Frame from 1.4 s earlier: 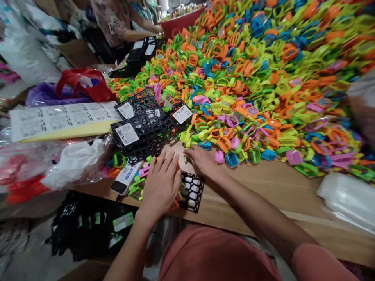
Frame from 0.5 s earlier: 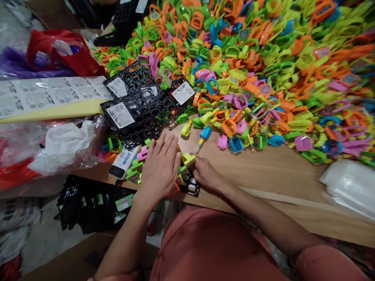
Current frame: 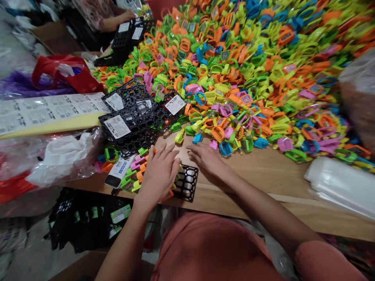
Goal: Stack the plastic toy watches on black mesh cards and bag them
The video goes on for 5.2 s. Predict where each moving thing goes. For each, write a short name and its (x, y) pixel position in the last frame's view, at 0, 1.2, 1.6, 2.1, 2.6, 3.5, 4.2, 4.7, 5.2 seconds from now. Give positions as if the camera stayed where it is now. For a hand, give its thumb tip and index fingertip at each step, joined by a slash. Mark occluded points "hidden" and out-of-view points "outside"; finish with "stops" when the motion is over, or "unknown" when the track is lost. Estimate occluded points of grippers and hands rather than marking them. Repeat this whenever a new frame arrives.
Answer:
blue toy watch: (197, 139) (181, 161) (184, 155) stops
yellow toy watch: (179, 137) (179, 137) (177, 138) (193, 127) (191, 174) (189, 190) stops
green toy watch: hidden hidden hidden hidden hidden hidden hidden (224, 146) (212, 157)
left hand: (179, 159)/(180, 155) (182, 162)/(182, 145) (179, 162)/(182, 156) (181, 154)/(181, 149) (184, 162)/(183, 147) (188, 166)/(183, 148) (197, 168)/(192, 150) (196, 168)/(193, 150) (195, 166)/(192, 148)
right hand: (190, 156)/(187, 154) (185, 169)/(178, 170) (180, 144)/(177, 146) (191, 139)/(188, 137) (187, 187)/(186, 188) (186, 151)/(178, 148) (232, 133)/(224, 130) (229, 140)/(222, 142) unknown

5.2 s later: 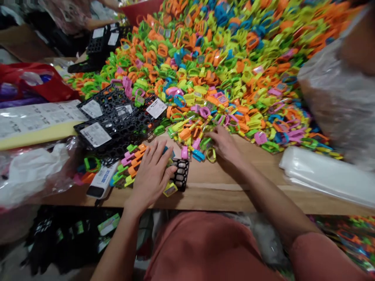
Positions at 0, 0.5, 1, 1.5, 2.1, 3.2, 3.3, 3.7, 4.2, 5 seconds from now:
green toy watch: (195, 155) (183, 167) (177, 175) (170, 183) (170, 183) hidden hidden hidden hidden hidden
blue toy watch: (199, 155) (199, 155) (199, 155) (198, 158) (175, 162) hidden hidden hidden hidden hidden
pink toy watch: (185, 153) (185, 153) (185, 153) (185, 153) (185, 153) (175, 151) (175, 151) (173, 165) hidden hidden
orange toy watch: hidden hidden hidden hidden (186, 136) (186, 136) (186, 136) (186, 136) (180, 148) (172, 152)
left hand: (176, 165)/(174, 148) (172, 161)/(172, 146) (180, 162)/(173, 145) (172, 165)/(169, 149) (166, 163)/(167, 147) (168, 163)/(167, 148) (167, 163)/(166, 148) (163, 162)/(166, 148) (172, 161)/(173, 154) (171, 161)/(169, 146)

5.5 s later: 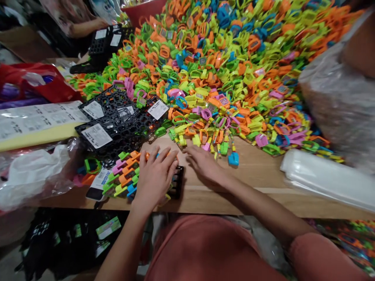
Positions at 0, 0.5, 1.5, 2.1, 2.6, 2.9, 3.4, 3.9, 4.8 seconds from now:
yellow toy watch: (196, 140) (186, 150) (180, 180) (175, 196) stops
yellow toy watch: (212, 157) (212, 157) (212, 157) (212, 157) (198, 162) (189, 166) (180, 183) hidden hidden
pink toy watch: (206, 147) (206, 147) (206, 147) (206, 147) (200, 151) (197, 153) (197, 153) (194, 158) (178, 188)
left hand: (177, 162)/(178, 152) (178, 163)/(176, 148) (175, 162)/(176, 147) (182, 167)/(176, 151) (178, 169)/(176, 153) (176, 167)/(176, 151) (182, 168)/(176, 151) (186, 175)/(177, 153) (187, 169)/(182, 153)
right hand: (187, 157)/(184, 155) (195, 158)/(192, 154) (185, 188)/(180, 190) (193, 174)/(188, 175) unknown

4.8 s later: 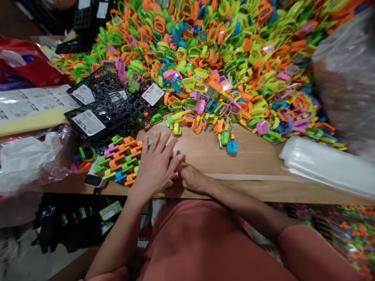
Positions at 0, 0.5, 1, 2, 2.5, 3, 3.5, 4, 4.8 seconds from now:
black mesh card with toy watches: (136, 164) (136, 164) (136, 164) (136, 164) (136, 164) (136, 164) (136, 164) (136, 164) (190, 172)
blue toy watch: (232, 148) (232, 148) (232, 148) (184, 153) hidden hidden hidden hidden hidden
green toy watch: (224, 137) (219, 138) (213, 138) (212, 139) (212, 139) (215, 144) (182, 145) (180, 155) hidden
left hand: (183, 156)/(179, 140) (175, 161)/(181, 148) (178, 155)/(177, 140) (168, 155)/(175, 138) (180, 156)/(178, 141) (180, 156)/(176, 160) (176, 154)/(177, 140) (180, 154)/(181, 145) (192, 155)/(195, 141)
right hand: (181, 177)/(166, 173) (210, 149)/(204, 148) (214, 151)/(210, 154) (181, 163)/(177, 160) (183, 170)/(172, 169) (222, 135)/(218, 136) (180, 158)/(175, 158) (185, 166)/(177, 167) (265, 171)/(259, 167)

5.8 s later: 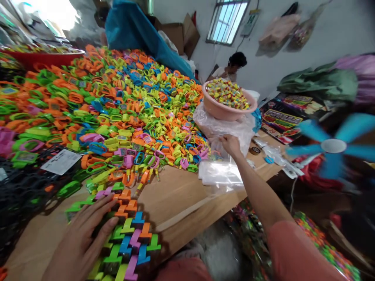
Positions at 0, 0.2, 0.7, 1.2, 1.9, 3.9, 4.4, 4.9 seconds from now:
black mesh card with toy watches: (117, 234) (108, 240) outside outside outside (38, 250) hidden (93, 270)
clear plastic bag: (221, 164) (209, 153) (108, 166) (59, 193) (64, 198) (35, 239) outside (93, 238)
left hand: (111, 216)/(121, 203) (114, 207)/(119, 195) (131, 182)/(143, 176) (105, 185)/(108, 194) (99, 188)/(101, 189) (59, 221)/(41, 210) outside (14, 190)/(4, 203)
right hand: (220, 138)/(218, 142) (209, 121)/(207, 127) (133, 130)/(136, 139) (114, 167)/(117, 158) (113, 185)/(117, 180) unknown

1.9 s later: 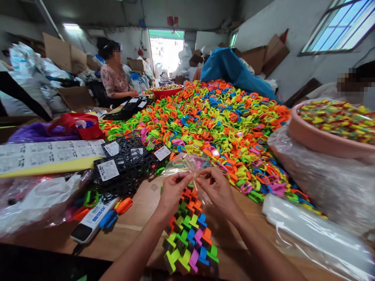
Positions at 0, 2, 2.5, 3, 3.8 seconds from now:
black mesh card with toy watches: (189, 233) (171, 196) (170, 200) (185, 228) (188, 234)
clear plastic bag: (190, 173) (170, 189) (172, 176) (182, 208) (177, 211)
left hand: (195, 176)/(191, 177) (165, 186)/(161, 175) (146, 149)/(154, 142) (152, 160)/(148, 165) (157, 207)/(161, 197)

